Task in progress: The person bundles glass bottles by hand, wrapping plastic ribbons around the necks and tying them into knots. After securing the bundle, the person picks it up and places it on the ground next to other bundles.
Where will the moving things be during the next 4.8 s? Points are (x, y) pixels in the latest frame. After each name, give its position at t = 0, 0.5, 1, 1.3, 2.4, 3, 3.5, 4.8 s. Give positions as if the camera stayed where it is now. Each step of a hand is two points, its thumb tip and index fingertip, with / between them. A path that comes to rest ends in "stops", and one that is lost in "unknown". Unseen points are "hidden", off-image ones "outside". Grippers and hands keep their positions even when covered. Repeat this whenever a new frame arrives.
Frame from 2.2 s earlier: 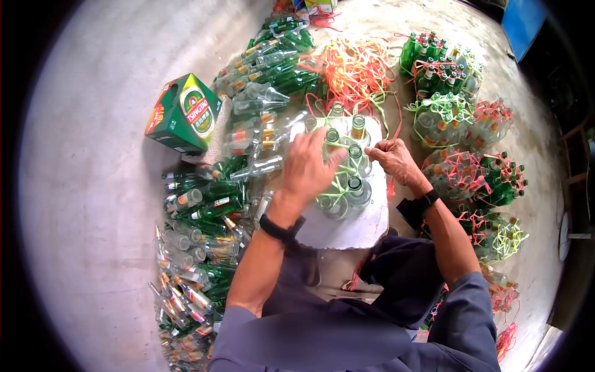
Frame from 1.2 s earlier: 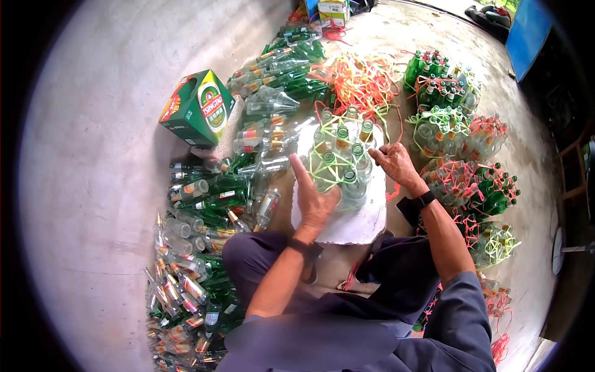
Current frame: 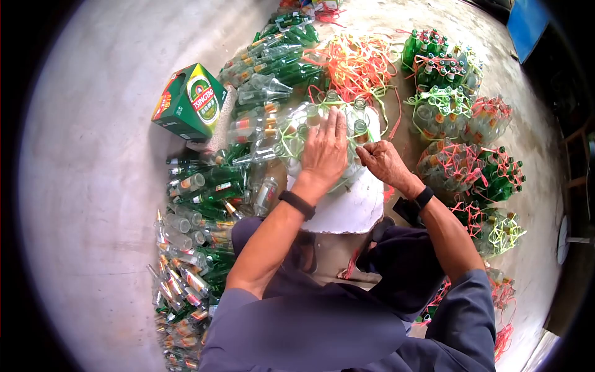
red plastic ribbon: (389, 191) (388, 193) (384, 192) (388, 172) (384, 150) (393, 151) (386, 150) (377, 141)
left hand: (343, 139)/(339, 110) (342, 140)/(339, 113) (339, 138)/(340, 114) (340, 137)/(341, 116) (340, 139)/(344, 120) (348, 126)/(355, 113) (347, 121)/(354, 108) (327, 114)/(328, 111)
right hand: (358, 148)/(368, 159) (359, 151)/(370, 163) (363, 153)/(374, 163) (370, 133)/(378, 135) (366, 118)/(368, 128) (364, 125)/(365, 129) (358, 121)/(366, 129) (363, 117)/(368, 128)

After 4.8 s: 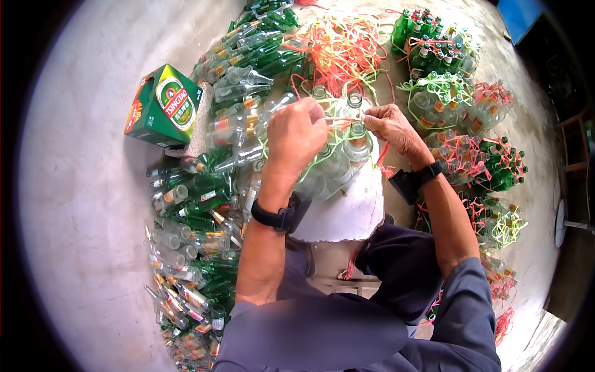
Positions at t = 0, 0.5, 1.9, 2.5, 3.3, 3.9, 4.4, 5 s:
bundle of clear glass bottles tied with green ribbon: (321, 147) (321, 147) (310, 160) (313, 151) (313, 150) (307, 172) (306, 152) (301, 151)
red plastic ribbon: (379, 149) (380, 144) (382, 151) (353, 196) (371, 202) (377, 232) (385, 231) (373, 238)
left hand: (317, 119)/(318, 115) (315, 111)/(314, 108) (291, 167)/(272, 127) (271, 141)/(248, 121) (273, 146)/(259, 135) (369, 228)/(374, 220) (372, 229)/(374, 224) (362, 234)/(361, 235)
right hand: (361, 117)/(367, 130) (361, 114)/(367, 128) (385, 151)/(397, 156) (369, 202)/(378, 210) (383, 217)/(395, 224) (381, 237)/(383, 243) (359, 175)/(367, 154) (343, 160)/(355, 160)

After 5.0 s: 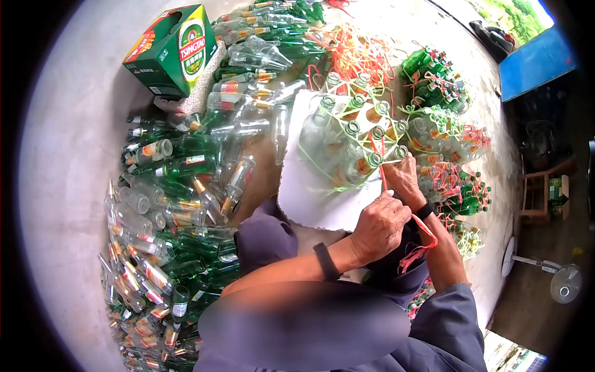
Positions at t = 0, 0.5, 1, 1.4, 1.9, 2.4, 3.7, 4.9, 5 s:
bundle of clear glass bottles tied with green ribbon: (350, 135) (359, 137) (364, 137) (364, 137) (365, 136) (362, 136) (356, 136) stops
red plastic ribbon: (414, 219) (410, 233) (402, 234) (386, 235) (378, 220) (375, 224) (396, 226) (404, 180) (402, 176)
left hand: (403, 215)/(404, 216) (398, 230)/(401, 224) (392, 230)/(397, 224) (401, 209)/(417, 193) (377, 163)/(387, 143) (372, 162)/(380, 147) (370, 160)/(368, 153) (373, 142)/(374, 148) (372, 140)/(372, 147)
right hand: (379, 154)/(384, 157) (366, 167)/(376, 164) (381, 178)/(377, 187) (382, 181)/(384, 186) (375, 177)/(375, 184) (377, 181)/(372, 189) (393, 177)/(394, 186) (396, 152)/(395, 158) (394, 155)/(395, 156)

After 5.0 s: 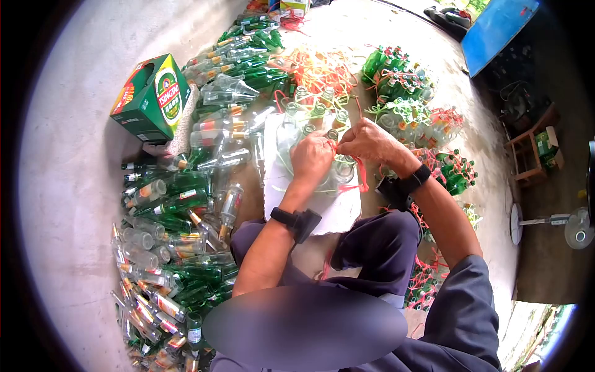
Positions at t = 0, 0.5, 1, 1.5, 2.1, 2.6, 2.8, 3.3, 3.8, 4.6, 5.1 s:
red plastic ribbon: (361, 166) (347, 160) (341, 164) (338, 164) (342, 165) (345, 165) (346, 165) (346, 164) stops
right hand: (345, 148)/(347, 149) (342, 135)/(347, 134) (333, 138)/(343, 133) (335, 138)/(344, 138) (337, 149)/(345, 156) (340, 148)/(347, 156) (339, 143)/(348, 155) (344, 149)/(345, 153) (341, 147)/(344, 151) (343, 145)/(336, 127) (336, 147)/(339, 132)

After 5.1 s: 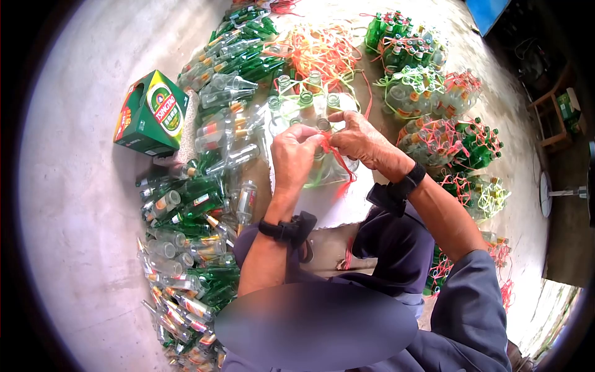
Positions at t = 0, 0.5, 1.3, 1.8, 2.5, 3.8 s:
red plastic ribbon: (336, 155) (326, 147) stops
right hand: (326, 140)/(331, 120) (330, 144)/(338, 133) (326, 142)/(330, 136) (325, 139)/(329, 139) (321, 139)/(335, 142) (327, 144)/(328, 140)

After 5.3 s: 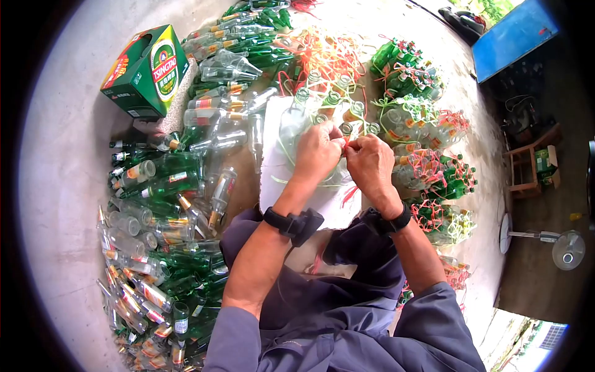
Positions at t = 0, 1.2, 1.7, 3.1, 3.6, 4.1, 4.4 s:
red plastic ribbon: (346, 145) (347, 148) (346, 146) (352, 148) (354, 155) (360, 161) (377, 153)
right hand: (348, 144)/(350, 146) (350, 148)/(355, 150) (349, 149)/(354, 152) (363, 148)/(369, 145) (353, 160)/(373, 142) (363, 164)/(368, 176) (389, 150)/(385, 164)

